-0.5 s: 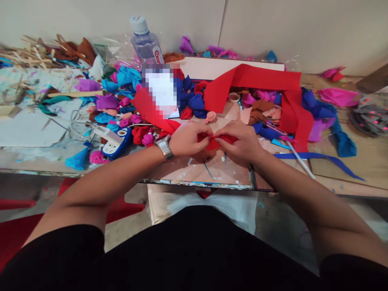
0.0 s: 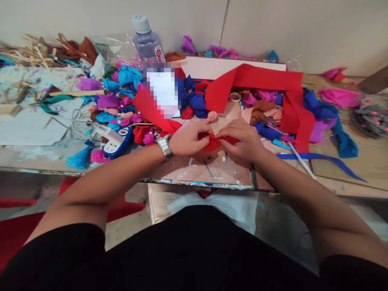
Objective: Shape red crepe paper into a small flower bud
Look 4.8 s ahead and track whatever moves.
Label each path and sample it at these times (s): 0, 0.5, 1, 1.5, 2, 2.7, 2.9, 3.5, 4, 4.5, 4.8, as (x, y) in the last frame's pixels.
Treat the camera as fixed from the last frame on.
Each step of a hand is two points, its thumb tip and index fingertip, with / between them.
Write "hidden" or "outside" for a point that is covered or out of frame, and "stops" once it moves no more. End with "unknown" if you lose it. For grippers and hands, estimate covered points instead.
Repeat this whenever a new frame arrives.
red crepe paper strip: (213, 145) (214, 143) (213, 141) (210, 134) (213, 146) (211, 147) (211, 146) (215, 147) (217, 147) stops
left hand: (209, 138)/(212, 142) (213, 138)/(211, 141) (204, 135)/(210, 136) (194, 125)/(197, 126) (206, 138)/(208, 140) (211, 136)/(208, 142) (212, 135)/(208, 140) (215, 136)/(213, 139) (216, 137)/(215, 137) (217, 138)/(216, 138) (219, 139)/(216, 140)
right hand: (219, 139)/(215, 140) (218, 137)/(217, 136) (220, 134)/(218, 133) (228, 129)/(224, 127) (218, 138)/(214, 137) (216, 140)/(213, 140) (216, 139)/(214, 137) (217, 136)/(216, 137) (216, 137)/(217, 139) (216, 138)/(218, 142) (217, 139)/(220, 143)

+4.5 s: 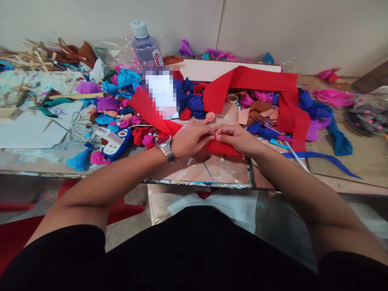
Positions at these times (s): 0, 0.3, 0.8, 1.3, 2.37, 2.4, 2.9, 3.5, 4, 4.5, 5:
left hand: (214, 138)/(214, 138) (216, 139)/(214, 140) (216, 138)/(213, 141) (215, 136)/(213, 139) (214, 136)/(211, 138) (214, 136)/(211, 138) (215, 137)/(213, 140) (210, 138)/(210, 140) (209, 141)/(210, 143) (206, 141)/(207, 142) (209, 140)/(209, 143)
right hand: (214, 138)/(216, 142) (214, 139)/(218, 143) (214, 139)/(217, 142) (215, 136)/(215, 138) (221, 132)/(216, 134) (221, 131)/(216, 134) (225, 130)/(217, 134) (229, 120)/(225, 138) (225, 128)/(227, 140) (225, 137)/(227, 142) (213, 142)/(215, 143)

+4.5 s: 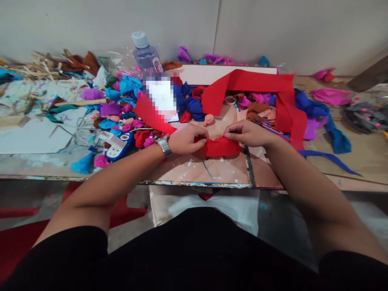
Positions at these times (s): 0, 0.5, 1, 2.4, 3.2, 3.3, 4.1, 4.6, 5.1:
red crepe paper strip: (216, 148) (211, 150) (210, 151) (208, 136) (209, 140) (210, 140) (210, 138) (210, 136) (210, 143)
left hand: (205, 142)/(206, 144) (208, 141)/(209, 144) (208, 143)/(208, 147) (196, 130)/(199, 131) (200, 134)/(205, 133) (203, 134)/(206, 134) (202, 133)/(205, 132) (199, 132)/(201, 133) (203, 137)/(206, 136)
right hand: (223, 138)/(226, 143) (212, 143)/(214, 144) (212, 142)/(212, 144) (219, 131)/(218, 133) (217, 134)/(216, 136) (216, 134)/(216, 136) (217, 133)/(216, 134) (218, 131)/(217, 133) (215, 136)/(214, 138)

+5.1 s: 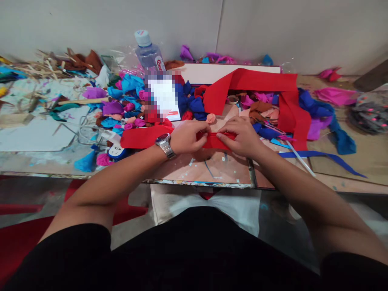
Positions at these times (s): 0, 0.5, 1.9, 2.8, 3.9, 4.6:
left hand: (205, 136)/(208, 135) (212, 139)/(208, 143) (208, 139)/(209, 144) (214, 134)/(211, 140) stops

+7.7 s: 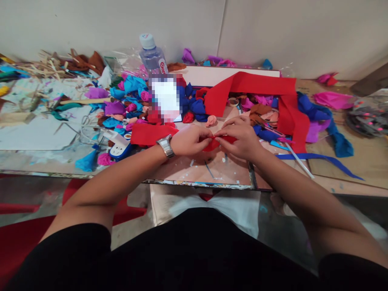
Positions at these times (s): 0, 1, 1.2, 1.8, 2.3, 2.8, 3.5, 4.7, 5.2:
left hand: (211, 141)/(210, 145) (213, 138)/(212, 144) (214, 137)/(212, 143) (207, 139)/(209, 143) (201, 136)/(201, 141) (205, 139)/(206, 143) (209, 137)/(207, 143) (213, 140)/(210, 143) (215, 141)/(213, 145)
right hand: (216, 139)/(214, 139) (215, 139)/(213, 140) (215, 138)/(215, 139) (218, 134)/(217, 134) (222, 134)/(220, 134) (216, 139)/(214, 139) stops

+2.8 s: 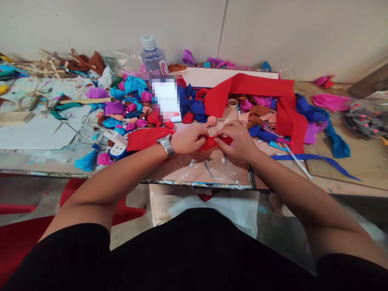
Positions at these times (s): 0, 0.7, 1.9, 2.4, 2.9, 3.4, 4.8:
red crepe paper strip: (209, 144) (208, 145) (212, 147) (214, 149) (215, 149) (211, 146) (210, 148)
left hand: (205, 139)/(205, 143) (209, 137)/(206, 143) (212, 140)/(210, 143) (215, 141)/(212, 145) (216, 143)/(212, 147) (202, 139)/(204, 143) (207, 142)/(204, 147)
right hand: (216, 139)/(213, 139) (215, 139)/(211, 140) (216, 140)/(214, 141) (215, 141)/(216, 144) (216, 143)/(218, 145) (219, 142)/(220, 144) (215, 143)/(213, 145)

